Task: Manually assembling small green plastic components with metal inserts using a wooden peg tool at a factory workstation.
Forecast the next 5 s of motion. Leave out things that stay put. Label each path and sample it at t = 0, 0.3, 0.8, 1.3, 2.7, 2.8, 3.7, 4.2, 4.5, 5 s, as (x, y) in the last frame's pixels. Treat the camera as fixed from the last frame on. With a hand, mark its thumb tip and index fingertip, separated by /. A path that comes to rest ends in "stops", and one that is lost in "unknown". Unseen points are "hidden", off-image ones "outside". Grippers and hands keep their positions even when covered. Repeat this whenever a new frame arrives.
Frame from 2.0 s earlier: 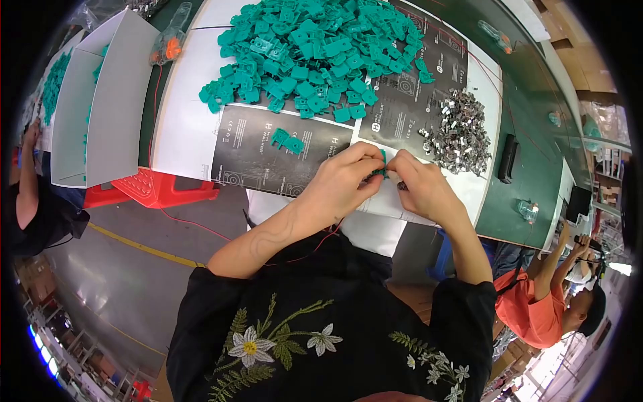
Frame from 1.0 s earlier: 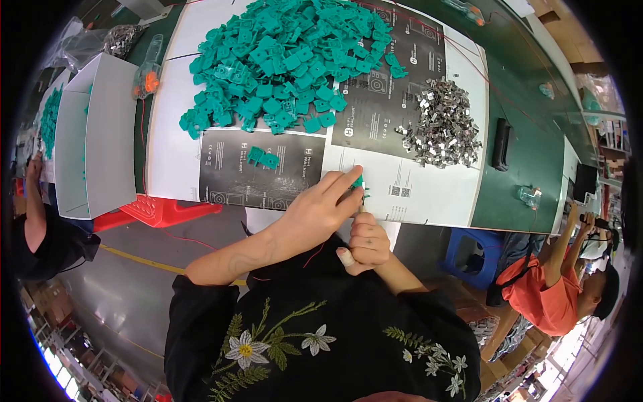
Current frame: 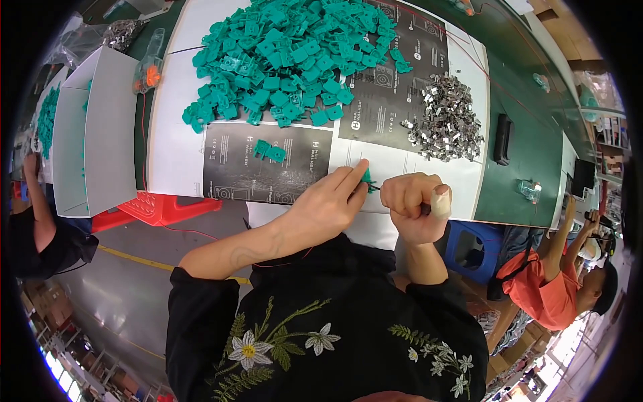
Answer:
green plastic clip piece: (368, 180) (368, 182) (369, 182) (368, 179) (374, 179) (375, 181) (363, 177) (365, 198) (376, 203) (370, 236)
thin metal-tipped peg tool: (381, 189) (380, 186) (376, 185) (384, 198) (415, 204) (412, 209) (396, 217) (412, 224) (411, 212) (403, 242)
thin red wire: (296, 258) (292, 261) (212, 236) (298, 253) (318, 242) (209, 242) (228, 205) (232, 207) (241, 203) (298, 266)
left hand: (345, 204)/(360, 185) (346, 206)/(359, 186) (347, 209)/(356, 185) (352, 199)/(362, 187) (365, 198)/(370, 180) (370, 208)/(373, 185) (350, 201)/(353, 197) (353, 207)/(357, 193) (360, 213)/(370, 201) (358, 242)/(368, 227)
right hand: (444, 184)/(419, 212) (446, 184)/(420, 218) (434, 180)/(417, 214) (382, 265)/(400, 252) (396, 184)/(391, 187) (382, 198)/(374, 192) (373, 196)/(374, 185) (381, 208)/(373, 203) (387, 194)/(371, 204) (369, 244)/(370, 229)

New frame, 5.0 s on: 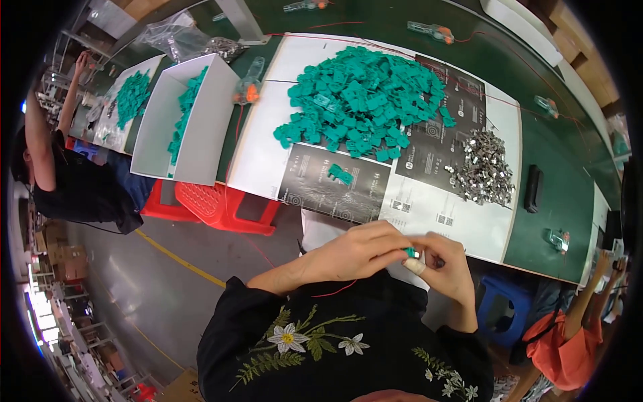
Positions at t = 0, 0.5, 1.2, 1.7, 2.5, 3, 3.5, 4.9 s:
green plastic clip piece: (410, 252) (393, 261) (596, 205) hidden hidden hidden hidden hidden
thin metal-tipped peg tool: (437, 261) (426, 263) (521, 162) (544, 125) (561, 90) (529, 309) (384, 210) (404, 205)
clear and orange plastic housing: (249, 84) (249, 84) (273, 34) outside outside outside outside hidden
clear and orange plastic housing: (432, 32) (432, 32) (432, 32) (422, 21) (251, 73) (246, 82) stops
thin red wire: (337, 291) (333, 276) (455, 67) outside outside outside hidden hidden
thin red wire: (502, 45) (502, 45) (502, 45) (502, 45) (504, 28) (385, 313) (322, 271) (316, 247)
left hand: (400, 256)/(409, 241) (376, 248)/(381, 239) (274, 8)/(282, 20) (407, 27)/(394, 3) (246, 82)/(251, 62) (308, 331)/(328, 305) (375, 235)/(380, 214) (323, 223)/(325, 209)
right hand: (408, 260)/(410, 247) (402, 269)/(405, 264) (599, 210)/(596, 206) (558, 84)/(541, 87) unknown

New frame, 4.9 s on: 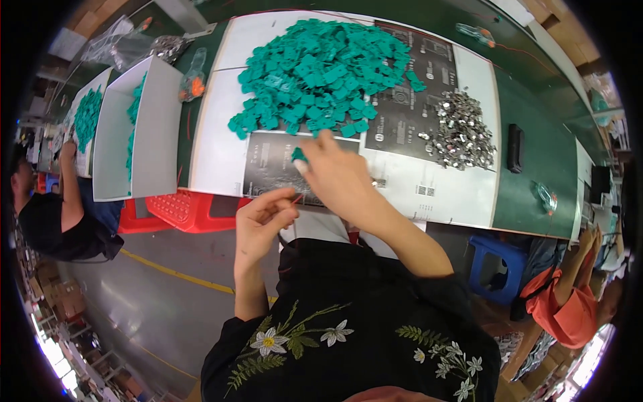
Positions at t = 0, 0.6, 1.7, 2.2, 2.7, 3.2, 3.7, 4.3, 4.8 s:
green plastic clip piece: (298, 156) (387, 185) stops
thin metal-tipped peg tool: (379, 183) (454, 177) (433, 211) (427, 222) (416, 230) (415, 233) (446, 216) hidden hidden
thin red wire: (294, 236) (223, 264) (239, 250) (239, 251) (238, 253) (237, 254) (236, 247) (219, 242) (191, 263)
small metal insert: hidden (438, 159) (404, 195) (395, 198) (388, 210) (387, 217) (386, 216) (384, 199) hidden
left hand: (295, 214)/(295, 199) (369, 234)/(374, 228) (373, 209)/(375, 189) (377, 212)/(381, 201) (376, 214)/(379, 202) (382, 221)/(387, 210) (377, 222)/(376, 220) (372, 196)/(374, 187) (375, 195)/(381, 186)
right hand: (309, 162)/(310, 149) (446, 167)/(443, 152) (408, 198)/(404, 183) (399, 204)/(400, 194) (394, 216)/(395, 206) (395, 223)/(396, 215) (396, 222)/(395, 214) (392, 211)/(389, 200) (385, 214)/(385, 204)

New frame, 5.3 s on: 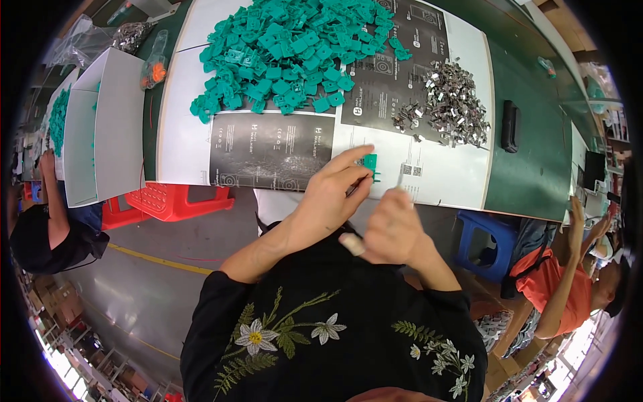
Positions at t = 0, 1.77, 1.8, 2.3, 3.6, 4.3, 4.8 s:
thin metal-tipped peg tool: (400, 179) (384, 203) (384, 202) (372, 199) (382, 180) stops
right hand: (348, 223)/(382, 234) (358, 248)/(381, 255) (359, 249)/(381, 256) (350, 232)/(373, 243) (432, 142)/(417, 185) (443, 167)/(424, 199) (444, 185)/(427, 202)

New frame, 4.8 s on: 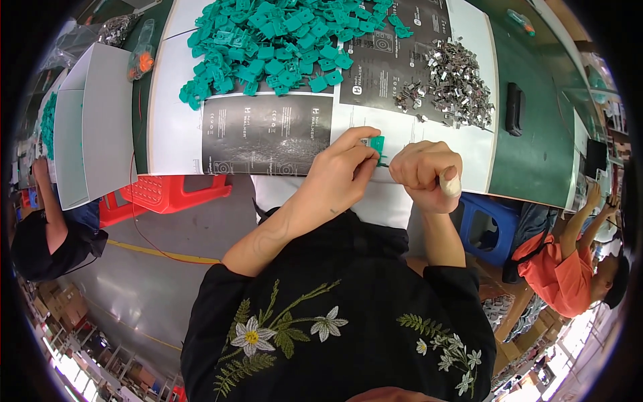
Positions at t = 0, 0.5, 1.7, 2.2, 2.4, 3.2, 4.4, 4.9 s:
thin metal-tipped peg tool: (387, 166) (438, 185) (388, 168) (393, 169) (389, 169) (393, 165) (386, 163) (391, 168)
thin red wire: (186, 260) (181, 267) (181, 271) stops
right hand: (454, 170)/(433, 187) (403, 174)/(411, 186) (453, 159)/(433, 185) (464, 149)/(440, 182) (458, 155)/(436, 185) (463, 147)/(443, 173) (445, 114)/(440, 147) (461, 160)/(437, 188)

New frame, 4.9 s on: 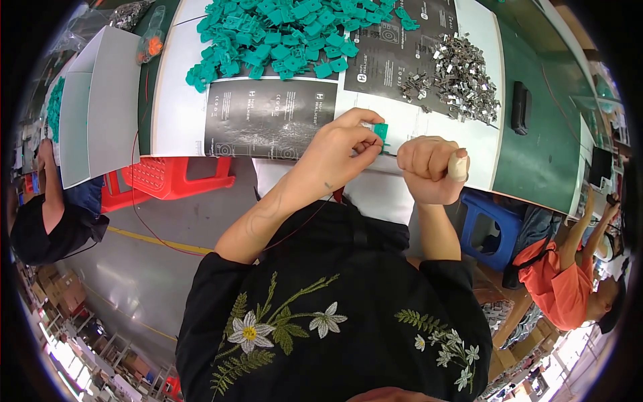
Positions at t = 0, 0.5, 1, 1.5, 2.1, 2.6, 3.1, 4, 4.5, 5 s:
green plastic clip piece: (381, 135) (380, 134) (380, 134) (381, 134) (392, 138) (391, 149) (396, 161) (401, 123) stops
thin metal-tipped peg tool: (393, 155) (408, 135) (397, 149) (394, 149) (414, 170) (420, 174) (430, 181) (440, 153) (423, 185) (419, 210)
thin red wire: (181, 251) (181, 251) (180, 250) (182, 247) (200, 221) (202, 214) (221, 218) (207, 219) stops
small metal insert: hidden hidden hidden hidden hidden hidden hidden (381, 160) (383, 176) (381, 178)
left hand: (376, 150)/(377, 144) (367, 150)/(372, 146) (371, 151)/(377, 144) (371, 152)/(377, 146) (373, 151)/(382, 142) (373, 160)/(379, 150) (373, 170)/(382, 164) (363, 157)/(372, 151) (367, 183)/(379, 168) (369, 185)/(373, 172)
right hand: (464, 148)/(440, 178) (384, 108)/(395, 146) (461, 101)/(448, 145) (464, 120)/(441, 156) (386, 159)/(394, 124) (377, 170)/(391, 125) (385, 183)/(394, 138) (405, 152)/(406, 123) (389, 178)/(389, 172) (384, 186)/(387, 179)

